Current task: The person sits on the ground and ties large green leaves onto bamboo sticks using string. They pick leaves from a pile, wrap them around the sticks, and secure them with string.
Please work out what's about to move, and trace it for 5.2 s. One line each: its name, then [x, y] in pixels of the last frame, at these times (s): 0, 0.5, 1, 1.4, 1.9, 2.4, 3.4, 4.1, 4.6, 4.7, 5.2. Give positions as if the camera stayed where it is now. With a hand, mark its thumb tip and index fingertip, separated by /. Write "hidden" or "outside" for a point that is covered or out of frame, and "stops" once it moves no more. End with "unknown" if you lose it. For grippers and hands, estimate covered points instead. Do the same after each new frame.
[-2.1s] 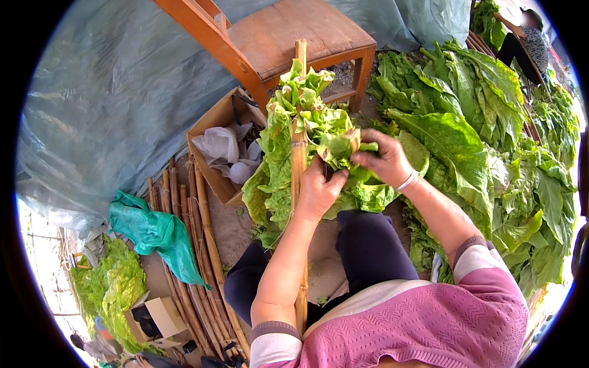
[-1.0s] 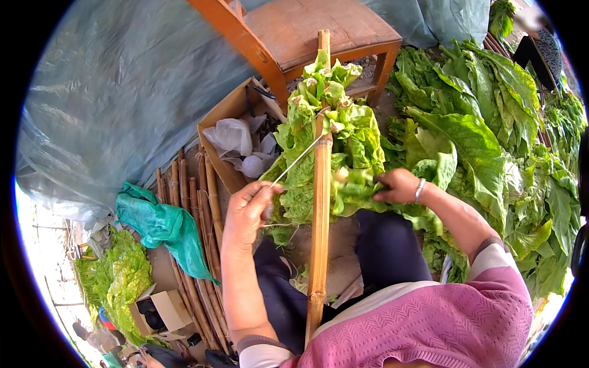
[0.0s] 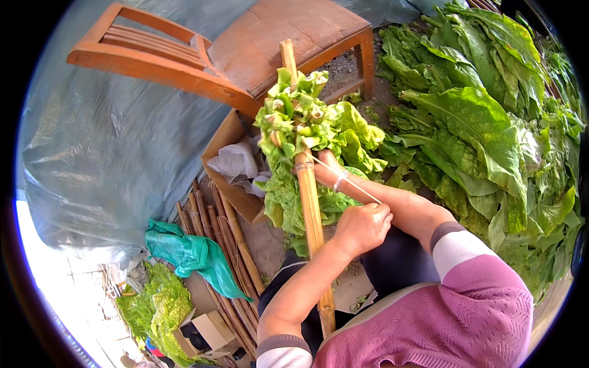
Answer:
white string: [348, 180] [349, 183] [337, 201] [334, 205] [344, 194] [309, 257] [311, 260] [314, 264] [302, 278] [358, 195] [295, 166]
bunch of green leaves: [318, 175] [331, 178] [340, 192] [340, 192] [340, 192] hidden hidden hidden hidden hidden hidden
bunch of green leaves: [469, 124] [469, 124] [469, 124] [478, 121] [486, 140] [447, 150] [434, 161] [445, 167] [468, 182] [469, 147] [364, 175]
left hand: [394, 216]/[387, 217] [397, 216]/[390, 216] [395, 226]/[389, 227] [395, 226]/[389, 227] [398, 220]/[392, 221] [407, 179]/[388, 167] [392, 190]/[375, 183] [387, 195]/[383, 197] [384, 221]/[374, 213] [408, 238]/[399, 236] [286, 169]/[290, 173]
right hand: [305, 164]/[305, 156] [317, 167]/[317, 178] [429, 111]/[432, 91] [423, 114]/[423, 112] [429, 131]/[429, 125] [453, 168]/[448, 147] [420, 181]/[412, 159] [423, 199]/[409, 173] [454, 161]/[448, 131] [450, 100]/[445, 67] [347, 174]/[349, 155]

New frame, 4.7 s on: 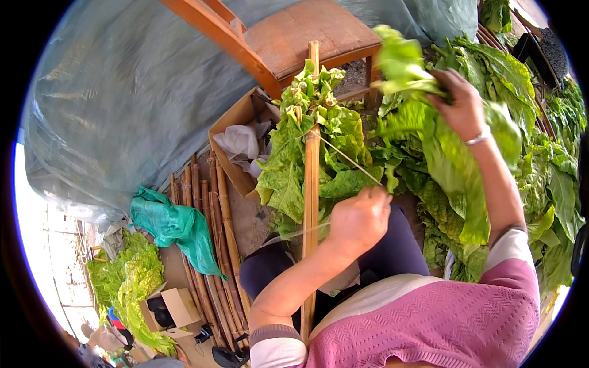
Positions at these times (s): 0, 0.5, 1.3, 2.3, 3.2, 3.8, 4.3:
white string: [350, 160] [299, 140] hidden [323, 230] [321, 149] [302, 135] [299, 134]
bamboo stick with tied leaves: [312, 182] [312, 182] [312, 182] [278, 150] [301, 178] stops
bunch of green leaves: [442, 129] [356, 157] [339, 151] [343, 131] stops
bunch of green leaves: hidden hidden [454, 130] [454, 130] [470, 181] [392, 190] [381, 179]
left hand: [388, 199]/[381, 197] [290, 141]/[292, 146] [279, 164]/[290, 168] [291, 184]/[284, 179] [346, 164]/[349, 167] [349, 168]/[343, 173] [358, 174]/[350, 169]
right hand: [430, 97]/[428, 71] [341, 154]/[345, 140] [321, 152]/[335, 146] [467, 149]/[467, 137] [443, 169]/[444, 162] [405, 171]/[404, 171] [425, 147]/[425, 145]

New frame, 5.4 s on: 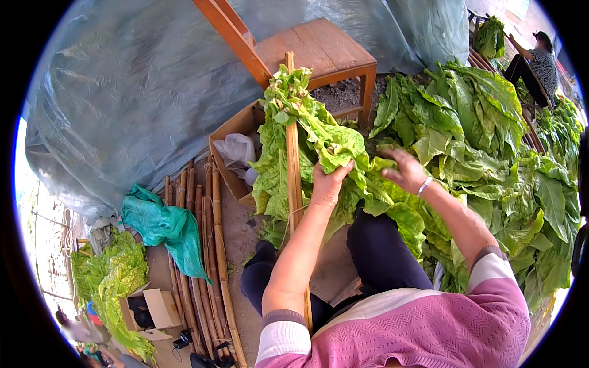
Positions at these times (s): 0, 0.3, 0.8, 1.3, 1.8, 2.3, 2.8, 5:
white string: [293, 213] [293, 209] [281, 156] [283, 123] [326, 158] [315, 164] [309, 176] [315, 143]
bunch of green leaves: [331, 138] [331, 138] [331, 138] [331, 138] [331, 138] [314, 154] [317, 145] hidden
bunch of green leaves: [382, 189] [381, 193] [369, 186] [349, 157] [305, 178] [325, 172] [325, 172] hidden
left hand: [350, 164]/[342, 151] [345, 160]/[334, 146] [277, 186]/[282, 190] [273, 127]/[274, 133] [362, 184]/[358, 184] [354, 187]/[351, 187] [348, 197]/[346, 200] [363, 163]/[357, 157]
right hand: [384, 172]/[382, 157] [359, 187]/[357, 167] [342, 184]/[345, 173] [326, 158]/[317, 148] [282, 157]/[284, 147] [323, 161]/[336, 152] [351, 162]/[356, 158] [397, 161]/[398, 146]

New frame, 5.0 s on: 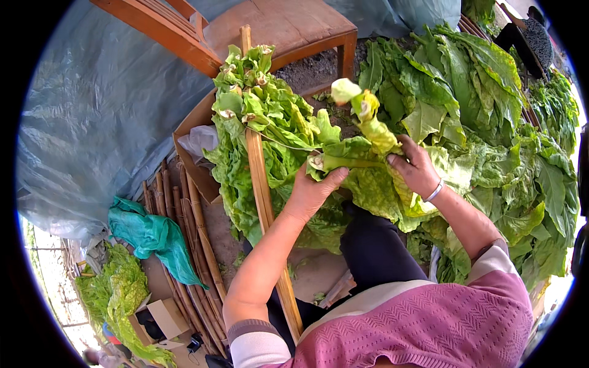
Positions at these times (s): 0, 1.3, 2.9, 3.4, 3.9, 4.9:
white string: [283, 144] [279, 142] hidden [220, 176] [230, 291] [261, 248]
bunch of yellow-green leaves: [382, 170] [366, 191] [301, 163] [306, 185] [298, 176] [298, 176]
left hand: [347, 170]/[339, 159] [333, 183]/[323, 163] [237, 143]/[241, 140] [209, 201]/[214, 197] outside [281, 246]/[281, 244]
right hand: [389, 160]/[390, 138] [342, 152]/[332, 140] [287, 138]/[295, 143] [257, 139]/[279, 141] [252, 216]/[235, 203] [371, 285]/[367, 275]

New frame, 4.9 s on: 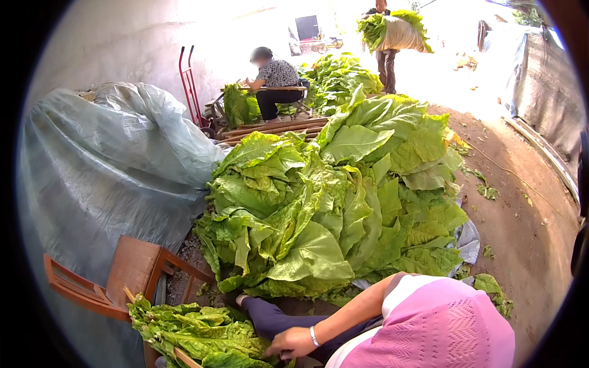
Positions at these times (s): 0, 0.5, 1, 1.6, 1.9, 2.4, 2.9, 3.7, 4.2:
white string: outside [209, 355] [208, 358] [209, 359] [209, 358] [209, 359] [208, 358] [205, 354] [206, 350]
bunch of mottled green leaves: hidden hidden [292, 233] [273, 230] [313, 253] [306, 272] [320, 273] [341, 274] [341, 283]
left hand: outside [234, 366]/[237, 366] [241, 367]/[242, 367] [241, 367]/[241, 367] [239, 367]/[239, 366] outside/[239, 367] [235, 367]/[236, 367] [226, 364]/[228, 363] [231, 358]/[232, 355]
right hand: [287, 357]/[273, 355] [313, 294]/[308, 289] [297, 247]/[283, 234] [286, 233]/[283, 235] [338, 262]/[336, 260] [304, 266]/[291, 242] [328, 261]/[329, 244] [325, 246]/[323, 233] [305, 265]/[308, 258]

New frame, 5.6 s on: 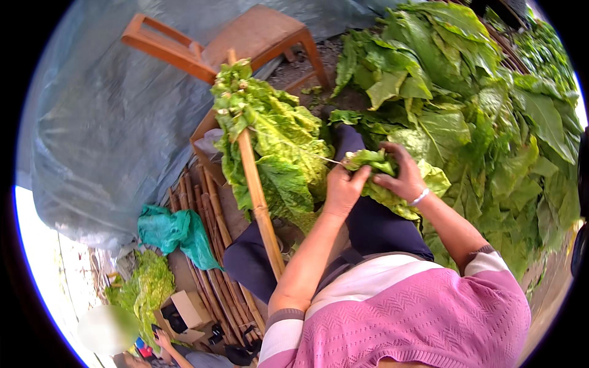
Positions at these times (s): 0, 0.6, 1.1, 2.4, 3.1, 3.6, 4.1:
white string: [318, 155] [207, 162] [246, 252] [268, 255] [283, 246] [278, 207] [273, 157]
bamboo stick with tied leaves: [251, 175] [251, 175] [251, 175] [255, 157] [252, 163] [256, 175] [256, 175]
bunch of mottled green leaves: [396, 179] [386, 147] [308, 159] [293, 183] stops
bunch of green leaves: [479, 147] hidden hidden [476, 165] [478, 165] [454, 171] [381, 190]
left hand: [367, 168]/[366, 159] [197, 186]/[178, 186] [229, 172]/[231, 177] [286, 210]/[271, 197] [267, 224]/[254, 213] [348, 205]/[339, 188] [348, 191]/[340, 181]
right hand: [377, 180]/[382, 149] [348, 168]/[349, 152] [260, 172]/[263, 168] [470, 152]/[482, 155] [481, 159]/[491, 156] [453, 179]/[458, 164] [363, 214]/[366, 170]

